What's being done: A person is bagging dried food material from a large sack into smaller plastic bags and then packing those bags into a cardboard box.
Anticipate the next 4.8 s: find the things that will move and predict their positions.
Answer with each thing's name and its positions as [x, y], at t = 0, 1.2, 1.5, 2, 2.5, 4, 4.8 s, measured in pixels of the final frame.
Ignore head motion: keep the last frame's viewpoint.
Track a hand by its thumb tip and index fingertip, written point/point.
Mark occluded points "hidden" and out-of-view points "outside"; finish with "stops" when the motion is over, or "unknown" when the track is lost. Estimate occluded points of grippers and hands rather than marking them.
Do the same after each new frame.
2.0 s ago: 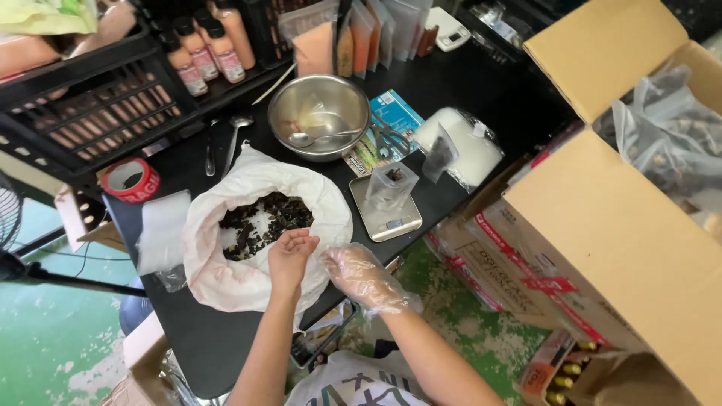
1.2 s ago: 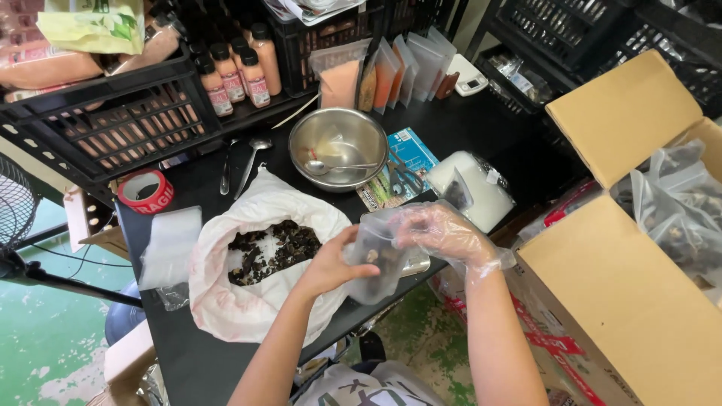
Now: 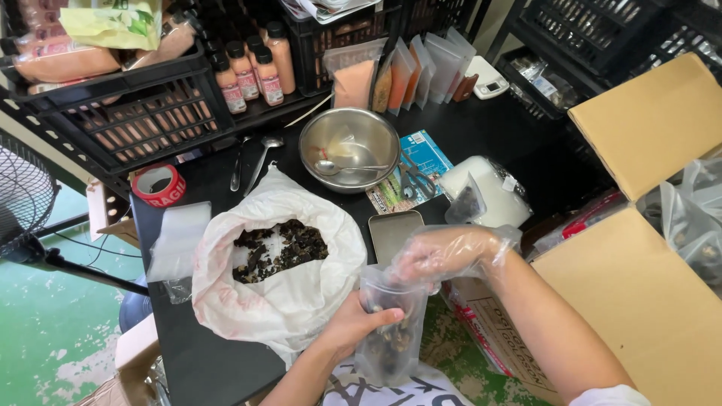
clear pouch of dried food: [390, 329] [337, 389] outside outside outside [418, 332] [446, 236]
left hand: [402, 313]/[400, 296] [325, 354]/[302, 392] [291, 382]/outside outside/[235, 397] outside [421, 277]/[396, 296] [434, 212]/[431, 208]
right hand: [401, 278]/[432, 281] [329, 332]/[329, 346] [279, 361]/[266, 373] outside outside [473, 304]/[480, 317] [499, 203]/[493, 200]

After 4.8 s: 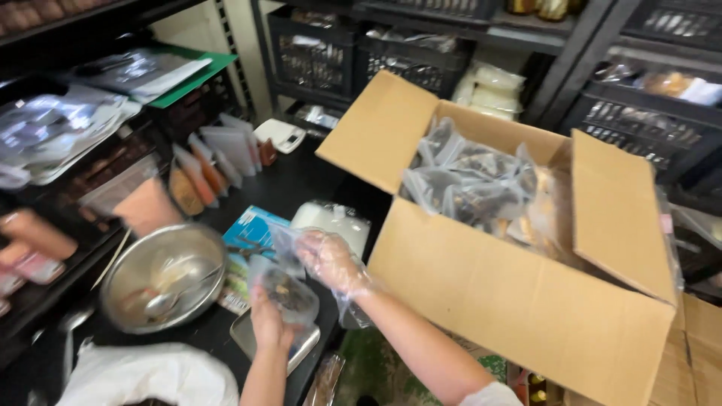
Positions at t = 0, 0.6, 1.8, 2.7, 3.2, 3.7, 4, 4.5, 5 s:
clear pouch of dried food: [285, 295] [474, 186] hidden hidden hidden hidden hidden hidden hidden
clear pouch of dried food: [289, 246] [522, 164] hidden hidden hidden hidden hidden hidden hidden
clear plastic zip pouch: hidden hidden hidden hidden hidden [393, 169] [410, 199] hidden hidden
left hand: [255, 286]/[260, 279] [465, 188]/[474, 147] [467, 150]/[465, 126] [465, 172]/[461, 152] [465, 174]/[460, 155] [456, 161]/[450, 139] [445, 98]/[431, 94] [218, 204]/[223, 183] outside/[9, 379]
right hand: [296, 248]/[294, 246] [501, 170]/[500, 164] [486, 161]/[498, 166] [472, 170]/[489, 149] [470, 175]/[475, 142] [476, 178]/[491, 134] [446, 94]/[467, 79] [222, 210]/[225, 179] outside

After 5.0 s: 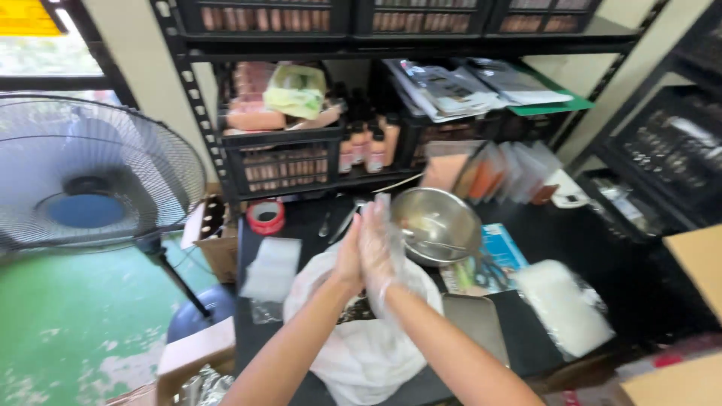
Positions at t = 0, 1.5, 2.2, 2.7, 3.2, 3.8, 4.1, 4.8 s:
clear plastic zip pouch: hidden hidden hidden [327, 273] [324, 278] [335, 278] [350, 276] [367, 278]
left hand: [353, 213]/[378, 207] [270, 294]/[273, 293] [306, 295]/[310, 297] [332, 297]/[326, 286] [329, 290]/[323, 288] [301, 275]/[293, 273] [326, 273]/[322, 267] [334, 276]/[325, 268]
right hand: [353, 236]/[352, 211] [319, 313]/[313, 316] [312, 291]/[317, 294] [342, 289]/[345, 273] [335, 287]/[331, 291] [355, 294]/[359, 281] [359, 295]/[364, 280] [392, 289]/[386, 273]

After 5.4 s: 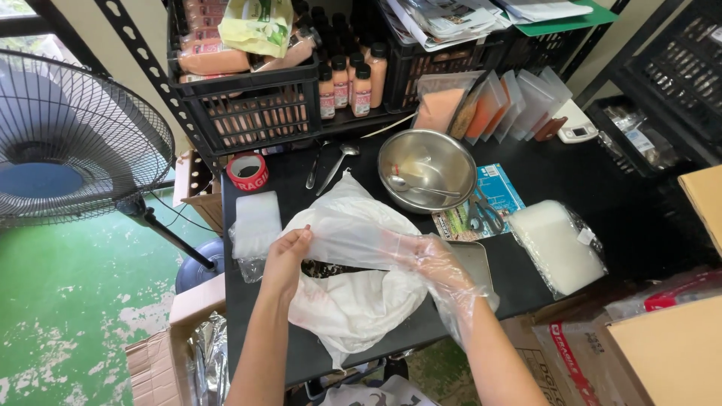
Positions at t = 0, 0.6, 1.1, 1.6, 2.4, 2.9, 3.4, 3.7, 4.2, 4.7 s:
clear plastic zip pouch: [352, 239] [335, 245] [295, 312] [308, 242] [311, 229] [305, 235] [341, 234] [346, 235] [345, 233] [337, 236]
left hand: [307, 231]/[316, 237] [333, 268]/[322, 219] [287, 268]/[291, 273] [292, 204]/[286, 207] [320, 178]/[308, 192] [300, 194]/[308, 195] [360, 254]/[340, 216] [366, 260]/[339, 212] [364, 260]/[328, 206] [359, 262]/[323, 207]
right hand: [383, 253]/[381, 237] [357, 223]/[358, 225] [306, 256]/[317, 224] [320, 265]/[324, 239] [345, 229]/[359, 226] [328, 240]/[330, 215] [358, 232]/[350, 198] [359, 249]/[347, 211] [351, 247]/[340, 204] [346, 238]/[331, 206]

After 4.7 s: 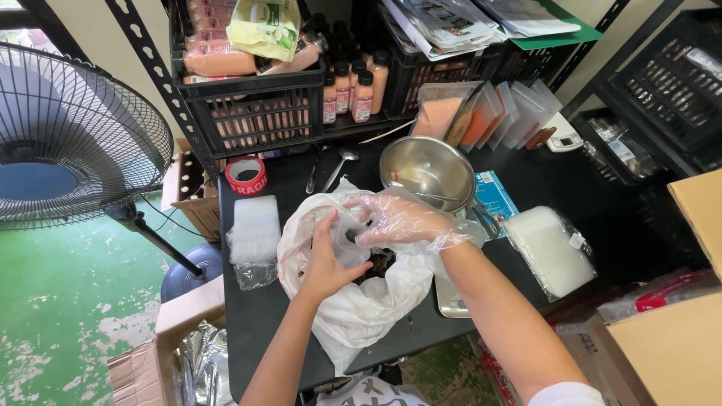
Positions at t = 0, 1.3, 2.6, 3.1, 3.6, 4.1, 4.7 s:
clear plastic zip pouch: [349, 240] [304, 220] [344, 274] [343, 276] [342, 278] [338, 284] [338, 285]
left hand: [370, 267]/[334, 211] [317, 220]/[284, 182] [348, 245]/[366, 229] [338, 256]/[342, 249] [326, 248]/[334, 229] stops
right hand: [363, 242]/[345, 210] [354, 243]/[349, 227] [365, 250]/[350, 235] [358, 251]/[346, 236] [350, 260]/[346, 250] [339, 249]/[338, 253] [353, 258]/[343, 249]

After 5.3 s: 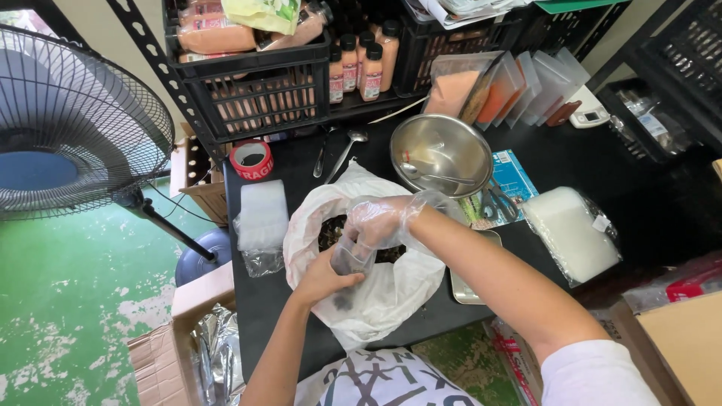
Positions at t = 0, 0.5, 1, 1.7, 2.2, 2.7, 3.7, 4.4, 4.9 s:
clear plastic zip pouch: [350, 271] [383, 313] [422, 337] [468, 358] [487, 270] [494, 250] stops
left hand: [371, 275]/[347, 238] [389, 287]/[400, 268] [422, 317]/[443, 323] [505, 356]/[490, 347] [491, 308]/[480, 265] [473, 300]/[456, 264] [362, 284]/[359, 272] [363, 286]/[350, 286] [374, 269]/[375, 265]
right hand: [356, 258]/[348, 251] [387, 265]/[371, 266] [450, 295]/[459, 292] [514, 323]/[503, 338] [543, 262]/[537, 259] [531, 240]/[526, 236] [353, 231]/[349, 233] [335, 248]/[338, 250] [392, 229]/[385, 226]

